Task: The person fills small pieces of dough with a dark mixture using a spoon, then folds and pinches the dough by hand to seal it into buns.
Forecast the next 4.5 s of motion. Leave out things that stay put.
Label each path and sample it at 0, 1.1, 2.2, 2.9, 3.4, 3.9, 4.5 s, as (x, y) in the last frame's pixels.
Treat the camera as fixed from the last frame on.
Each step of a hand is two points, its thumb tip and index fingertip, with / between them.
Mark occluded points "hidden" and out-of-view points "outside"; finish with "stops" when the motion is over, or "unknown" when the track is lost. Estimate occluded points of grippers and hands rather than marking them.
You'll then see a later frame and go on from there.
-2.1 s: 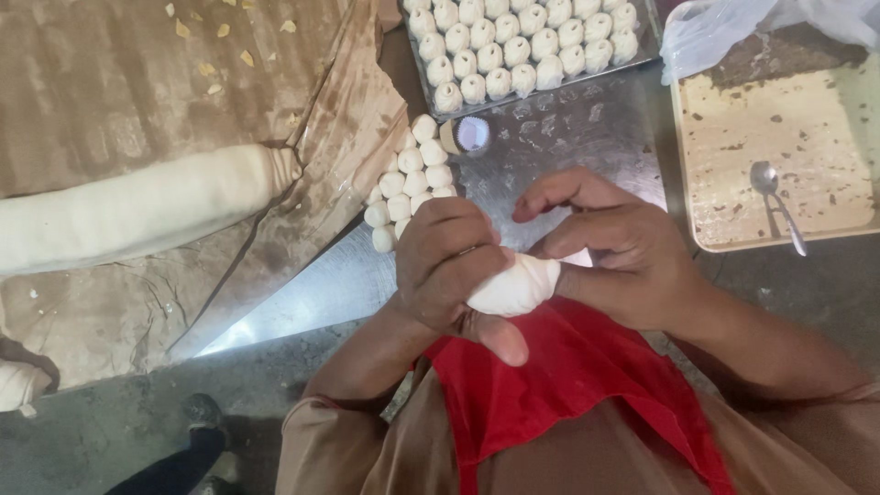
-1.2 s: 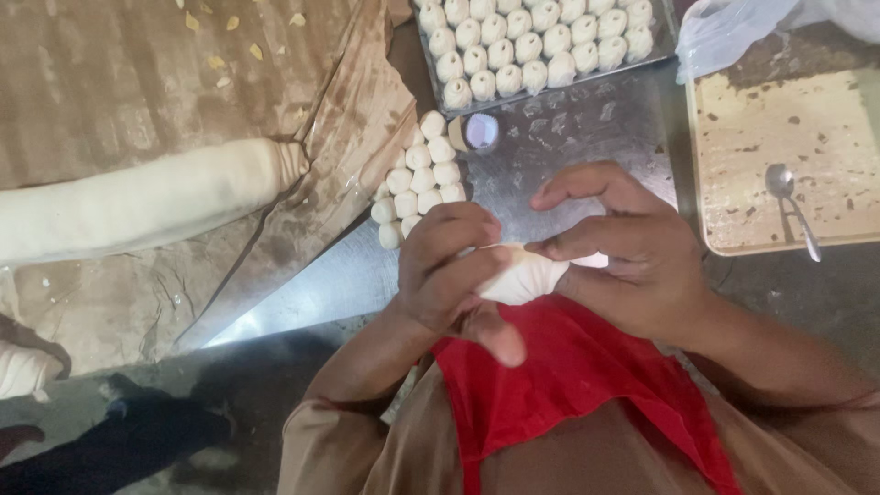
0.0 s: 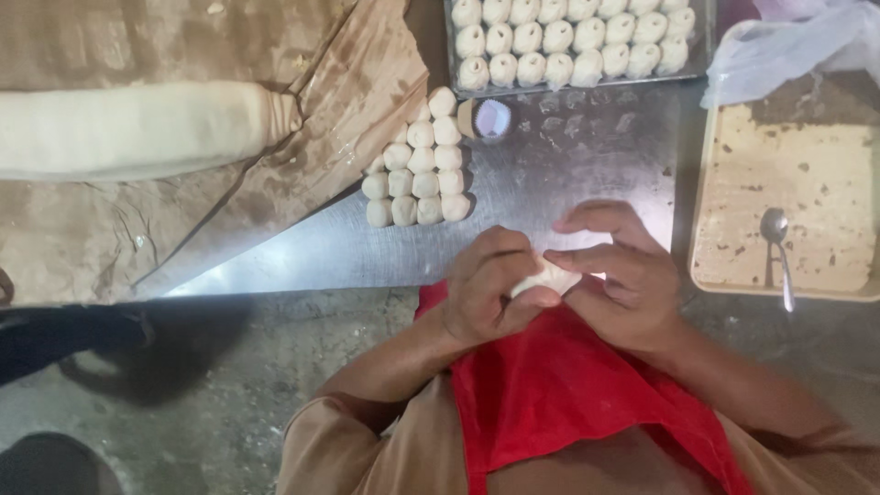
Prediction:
pleated dough bun: (545, 278) (498, 139) (562, 159) (557, 156) (582, 194) (615, 242) (636, 209)
small white paper liner: (492, 118) (470, 138) (563, 155) (551, 142) hidden hidden hidden
left hand: (563, 305)/(534, 258) (431, 138)/(461, 133) (513, 125)/(553, 133) (548, 131)/(552, 126) (579, 161)/(571, 163) (595, 206)/(609, 214) (612, 185)/(628, 191)
right hand: (565, 276)/(554, 255) (510, 143)/(508, 129) (585, 159)/(579, 148) (564, 166)/(560, 157) (599, 200)/(592, 179) (644, 245)/(626, 225) (663, 209)/(664, 201)

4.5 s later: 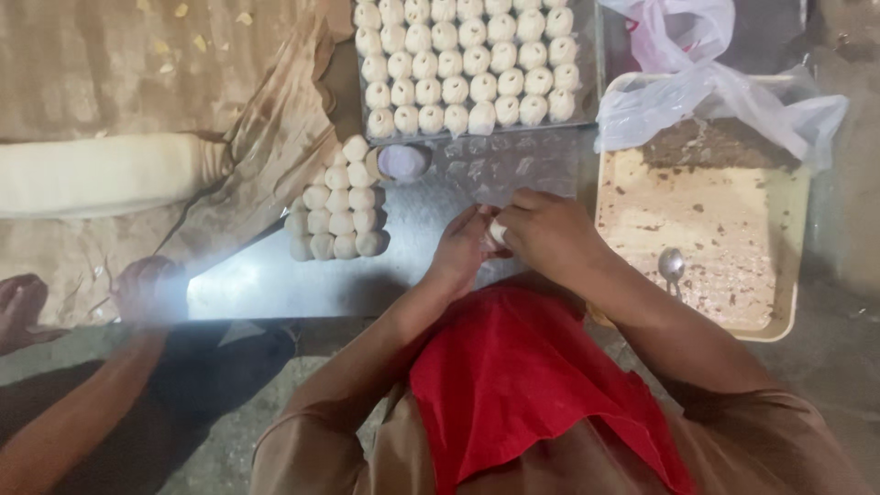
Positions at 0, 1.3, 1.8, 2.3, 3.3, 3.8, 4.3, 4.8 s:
pleated dough bun: (498, 232) (471, 78) outside hidden hidden hidden hidden outside
small round dough piece: (345, 246) (345, 246) (345, 246) (345, 246) (352, 243) (394, 273) hidden hidden
small round dough piece: (370, 243) (370, 243) (370, 243) (370, 243) (360, 247) (482, 271) hidden hidden
left hand: (484, 209)/(504, 215) (475, 160)/(501, 163) (383, 235)/(390, 229) (349, 240)/(345, 239) (357, 236)/(362, 245) (399, 267)/(394, 267) (436, 270)/(423, 229) (455, 275)/(439, 224)
right hand: (509, 234)/(509, 227) (505, 174)/(513, 137) (558, 2)/outside unknown

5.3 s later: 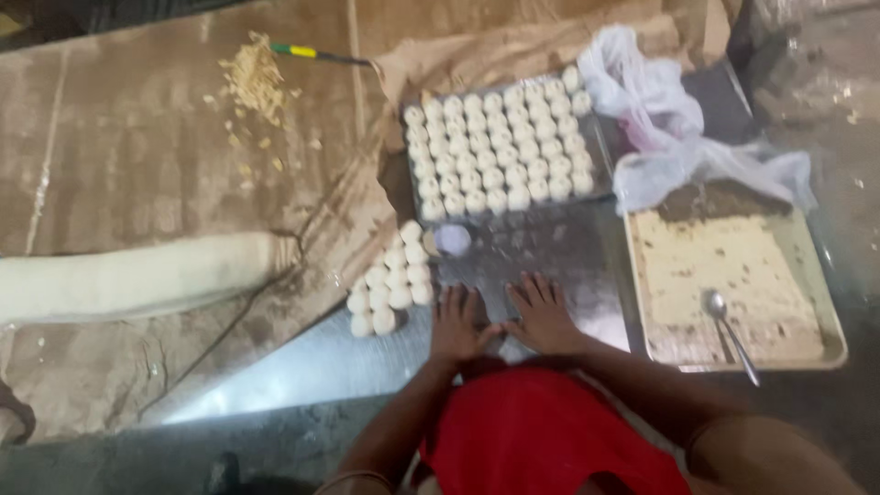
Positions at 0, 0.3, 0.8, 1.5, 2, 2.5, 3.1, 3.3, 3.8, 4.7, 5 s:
small round dough piece: hidden (474, 338) (509, 255) (507, 239) stops
small round dough piece: hidden (531, 333) (570, 222) (563, 207) stops
small round dough piece: (400, 297) (400, 297) (400, 297) (419, 277) (464, 321) hidden hidden hidden (476, 319) (522, 266) (522, 266)
small round dough piece: (422, 293) (422, 293) (422, 293) (439, 272) (540, 307) hidden hidden hidden (530, 313) (580, 235) (580, 235)
left hand: (495, 325)/(469, 290) (466, 343)/(454, 330) (498, 270)/(491, 267) (418, 263)/(422, 269) (463, 322)/(452, 319) (477, 317)/(463, 281) (479, 317)/(464, 282) (469, 313)/(456, 284) (470, 321)/(461, 321) (407, 277)/(418, 284) (416, 267)/(425, 278)
right hand: (507, 322)/(511, 283) (528, 331)/(523, 317) (582, 231)/(586, 227) (435, 273)/(440, 275) (539, 310)/(546, 297) (488, 305)/(506, 262) (483, 314)/(491, 275) (490, 305)/(495, 276) (531, 312)/(525, 307) (438, 266)/(440, 274) (426, 264)/(430, 266)

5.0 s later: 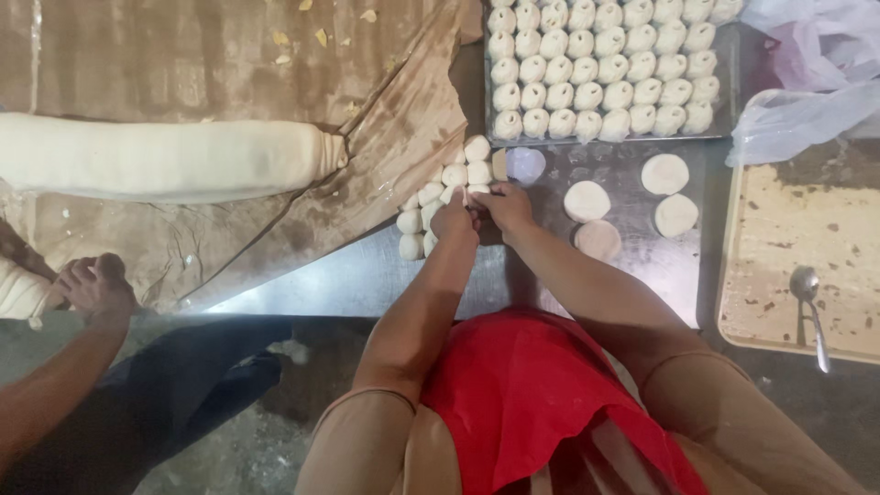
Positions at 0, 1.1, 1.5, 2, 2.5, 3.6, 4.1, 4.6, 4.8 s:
small round dough piece: (452, 197) hidden hidden hidden (521, 262) (558, 217) stops
small round dough piece: (478, 193) hidden hidden hidden (630, 262) (634, 173) stops
small round dough piece: (455, 175) (455, 175) (455, 175) (455, 175) (455, 175) hidden (464, 177) (513, 276) (510, 278)
small round dough piece: (478, 172) (478, 172) (478, 172) (478, 172) (478, 172) (481, 158) (491, 177) (641, 286) (632, 286)
left hand: (458, 189)/(465, 203) (547, 259)/(532, 214) (558, 257)/(526, 210) (552, 250)/(523, 203) (503, 249)/(497, 236) (460, 176)/(462, 170) (458, 195)/(464, 187) (506, 280)/(501, 268) (509, 270)/(501, 239)
right hand: (473, 191)/(477, 193) (592, 258)/(617, 207) (578, 263)/(609, 210) (570, 247)/(602, 193) (635, 255)/(632, 232) (479, 181)/(493, 157) (493, 196)/(502, 185) (638, 291)/(641, 271) (618, 271)/(625, 241)

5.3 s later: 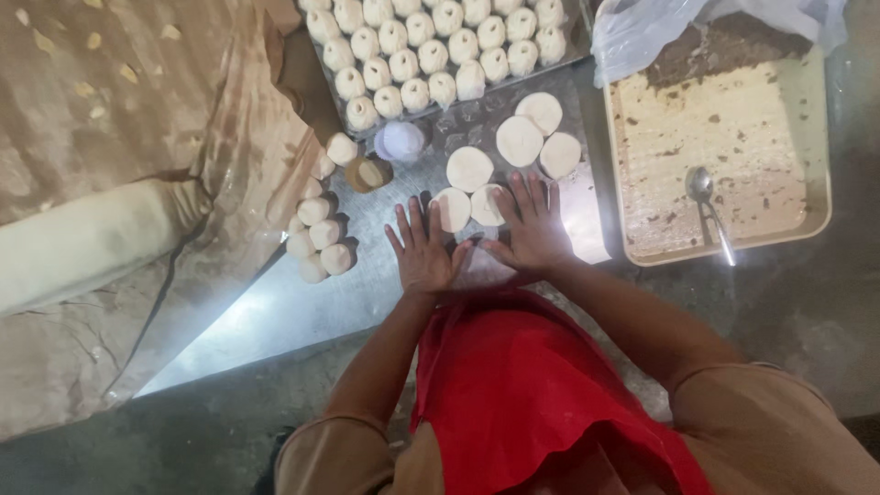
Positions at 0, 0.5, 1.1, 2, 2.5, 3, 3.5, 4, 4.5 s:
small round dough piece: hidden hidden (452, 259) (438, 203) stops
small round dough piece: hidden hidden (538, 256) hidden hidden (498, 176) stops
small round dough piece: (323, 165) (323, 165) (323, 165) (318, 161) (315, 159) (416, 275) (418, 274) stops
small round dough piece: (341, 148) (341, 148) (341, 148) (356, 148) (364, 148) (542, 250) (538, 248) (534, 247) (531, 246)
left hand: (468, 252)/(430, 210) (458, 251)/(415, 217) (450, 261)/(439, 255) (348, 165)/(343, 165) (322, 176)/(314, 161) (413, 276)/(408, 261) (445, 249)/(406, 213) (454, 238)/(405, 202) (411, 258)/(398, 251)
right hand: (486, 249)/(501, 195) (506, 250)/(515, 202) (554, 252)/(554, 238) (366, 159)/(371, 151) (387, 154)/(379, 138) (544, 255)/(546, 236) (492, 241)/(513, 188) (482, 249)/(497, 191) (544, 250)/(547, 224)

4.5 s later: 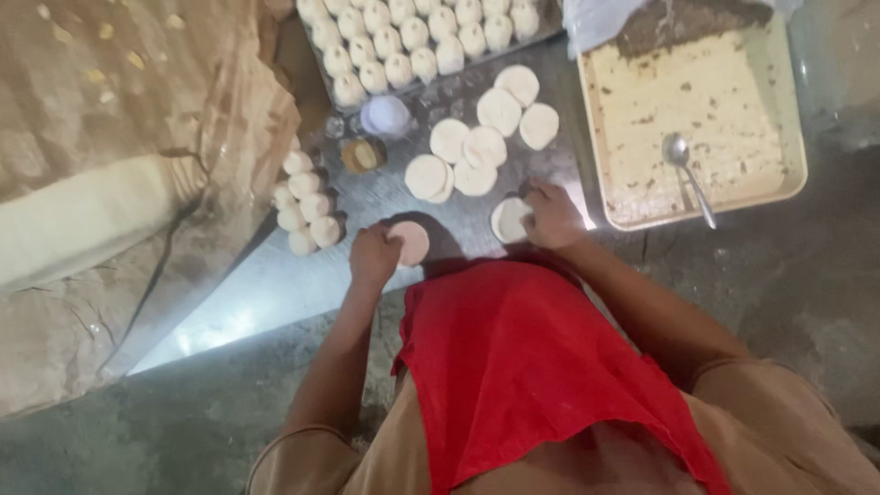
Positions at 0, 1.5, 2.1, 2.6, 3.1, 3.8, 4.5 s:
small round dough piece: (407, 243) (599, 211) (573, 182) (466, 203) (409, 196) (412, 181) (480, 189)
small round dough piece: (512, 220) (463, 133) stops
metal spoon: (690, 176) (690, 176) (669, 182) (662, 68) (636, 58) (629, 77) (641, 86)
left hand: (397, 232)/(385, 225) (589, 223)/(585, 161) (548, 197)/(552, 168) (458, 206)/(459, 191) (406, 200)/(408, 185) (412, 186)/(414, 169) (467, 192)/(467, 178)
right hand: (522, 220)/(525, 196) (600, 219)/(598, 198) (676, 201)/(675, 192) (680, 92)/(670, 76) (647, 81)/(644, 80) (644, 84)/(633, 77) (658, 99)/(649, 92)

